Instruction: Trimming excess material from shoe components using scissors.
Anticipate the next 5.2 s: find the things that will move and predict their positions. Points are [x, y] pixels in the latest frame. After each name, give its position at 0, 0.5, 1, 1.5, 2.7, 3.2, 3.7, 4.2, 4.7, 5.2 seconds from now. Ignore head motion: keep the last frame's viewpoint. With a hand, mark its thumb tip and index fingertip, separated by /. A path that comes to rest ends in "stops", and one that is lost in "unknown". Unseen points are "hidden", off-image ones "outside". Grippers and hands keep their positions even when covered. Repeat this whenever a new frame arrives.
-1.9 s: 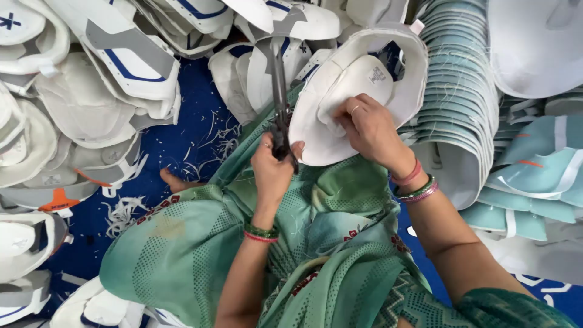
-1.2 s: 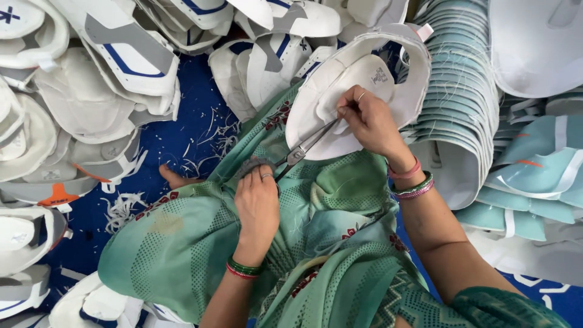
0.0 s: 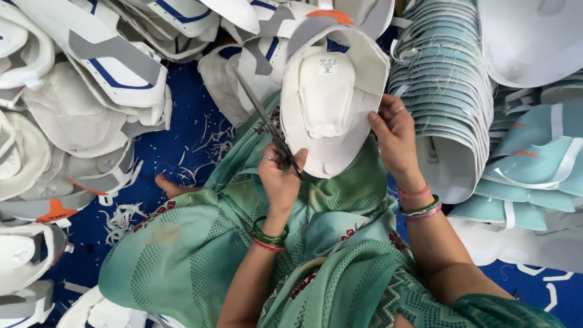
large metal scissors: [276, 137] [271, 139] [299, 191] [299, 192] [269, 178] [241, 164] [137, 153] [159, 159] [156, 166] [132, 180]
white shoe upper with grey and blue panels: [332, 95] [340, 106] [344, 98] [347, 94] [309, 99] [298, 117] [225, 189] [190, 167] [194, 174] [194, 180]
left hand: [303, 150]/[291, 152] [307, 167]/[296, 162] [297, 218]/[289, 188] [296, 220]/[295, 199] [294, 205]/[289, 193] [210, 194]/[205, 178] [197, 190]/[192, 154] [226, 180]/[216, 164] [204, 187]/[209, 169] [202, 187]/[188, 179]
right hand: [371, 115]/[373, 97] [400, 102]/[344, 96] [369, 111]/[359, 103] [369, 116]/[361, 102] [388, 100]/[347, 82] [334, 117]/[329, 90] [312, 140]/[293, 119] [296, 123]/[253, 142] [300, 121]/[289, 119] [289, 156]/[276, 125]

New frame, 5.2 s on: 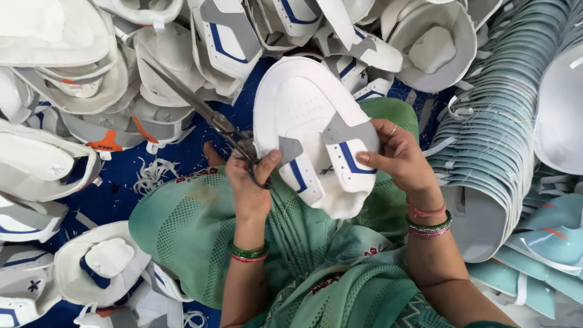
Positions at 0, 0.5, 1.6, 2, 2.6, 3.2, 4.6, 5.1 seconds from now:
large metal scissors: [221, 124] [208, 124] hidden hidden [428, 158] [488, 152] [336, 160] [337, 149]
white shoe upper with grey and blue panels: [316, 135] [304, 130] hidden hidden hidden [131, 181] stops
white shoe upper with grey and blue panels: hidden hidden outside outside outside outside [391, 131] [392, 128]
left hand: [276, 154]/[263, 144] [266, 152]/[251, 141] unknown
right hand: [360, 158]/[358, 128] [349, 152]/[350, 119] [392, 111]/[396, 95] outside outside outside [405, 150]/[410, 146] [398, 157]/[399, 151]

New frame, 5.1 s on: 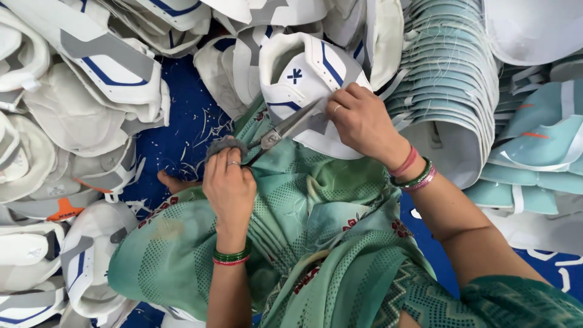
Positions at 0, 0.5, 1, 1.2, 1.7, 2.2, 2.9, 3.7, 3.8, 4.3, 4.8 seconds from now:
large metal scissors: [271, 139] [286, 146] [262, 145] [261, 150] [261, 151] [258, 147] [274, 158] [215, 159] [227, 155] [268, 125] [240, 128]
white shoe upper with grey and blue panels: [314, 93] [314, 100] [314, 88] [312, 92] [312, 93] [311, 92] [309, 98] [307, 98] [308, 101] [345, 78] [319, 82]
left hand: [239, 168]/[235, 148] [251, 162]/[251, 149] [241, 176]/[234, 159] [236, 180]/[229, 162] [237, 180]/[231, 162] [234, 176]/[228, 158] [241, 179]/[241, 162] [229, 185]/[214, 173] [246, 177]/[226, 172] [301, 142]/[286, 138] [271, 154]/[251, 140]
right hand: [335, 120]/[331, 114] [349, 108]/[349, 109] [321, 132]/[315, 127] [324, 118]/[324, 113] [325, 116]/[322, 112] [322, 132]/[316, 120] [333, 119]/[334, 117] [294, 123]/[294, 86] [287, 123]/[284, 84] [390, 71]/[394, 45] [307, 118]/[305, 114]

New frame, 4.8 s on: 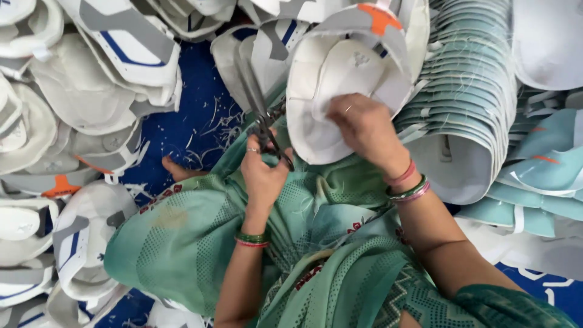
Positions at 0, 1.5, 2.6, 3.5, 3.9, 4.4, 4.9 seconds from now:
large metal scissors: [262, 120] [269, 87] [234, 112] [317, 148] [310, 175] [290, 159] [210, 161]
white shoe upper with grey and blue panels: [348, 84] [345, 86] [336, 88] [320, 101] [332, 82] [330, 45] [351, 41]
left hand: [290, 150]/[272, 133] [299, 117]/[286, 107] [291, 132]/[277, 127] [284, 175]/[285, 156] [271, 182]/[275, 165] [258, 192]/[252, 166] [250, 187]/[240, 174]
right hand: [333, 118]/[332, 114] [329, 234]/[312, 228] [374, 110]/[379, 109] [371, 111]/[374, 111] [377, 78]/[370, 70] [362, 96]/[367, 80] [376, 89]/[379, 68]

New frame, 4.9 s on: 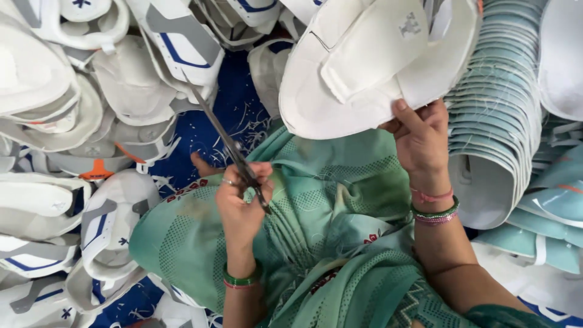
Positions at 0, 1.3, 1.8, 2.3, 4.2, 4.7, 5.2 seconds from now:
large metal scissors: [237, 155] [207, 139] [183, 160] hidden [292, 116] [269, 113] [215, 155]
white shoe upper with grey and blue panels: [378, 56] [298, 138] [265, 154] hidden hidden hidden hidden
white shoe upper with grey and blue panels: [427, 61] [427, 61] [427, 61] [441, 49] [469, 38] [350, 123] [348, 119]
left hand: [271, 183]/[263, 170] [257, 175]/[251, 162] [211, 177]/[200, 166] [215, 184]/[213, 172] [336, 157]/[334, 136] [304, 136]/[288, 128] [234, 176]/[226, 163]
right hand: [399, 102]/[403, 83] [344, 114]/[333, 107] [332, 121]/[322, 110] [437, 79]/[446, 79] [477, 128]/[506, 130] [357, 210]/[347, 204] [371, 129]/[370, 123]

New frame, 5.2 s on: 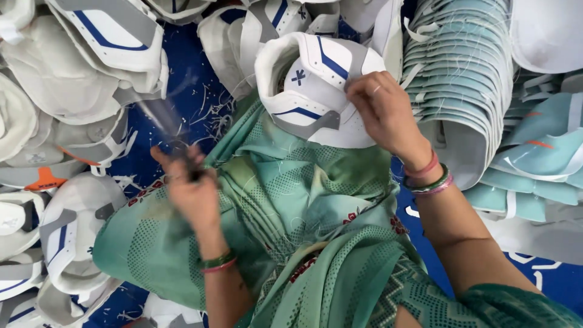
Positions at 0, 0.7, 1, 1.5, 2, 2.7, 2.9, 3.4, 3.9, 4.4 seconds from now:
large metal scissors: [178, 144] [282, 143] [273, 141] [273, 143] [288, 146] [274, 138] [290, 137] [299, 126] [270, 134] [268, 130]
left hand: [204, 165]/[193, 152] [248, 164]/[245, 144] [249, 167]/[245, 150] [258, 172]/[249, 153] [262, 175]/[254, 155] [259, 172]/[250, 155] [262, 168]/[255, 146] [266, 156]/[264, 139] [264, 168]/[258, 149] [263, 167]/[258, 147]
right hand: [350, 101]/[348, 95] [347, 113]/[343, 108] [401, 62]/[403, 62] [344, 99]/[333, 97] [348, 108]/[343, 99] [491, 14]/[498, 9] [377, 95]/[378, 75] [406, 70]/[410, 66] [337, 81]/[339, 76] [383, 52]/[402, 13]

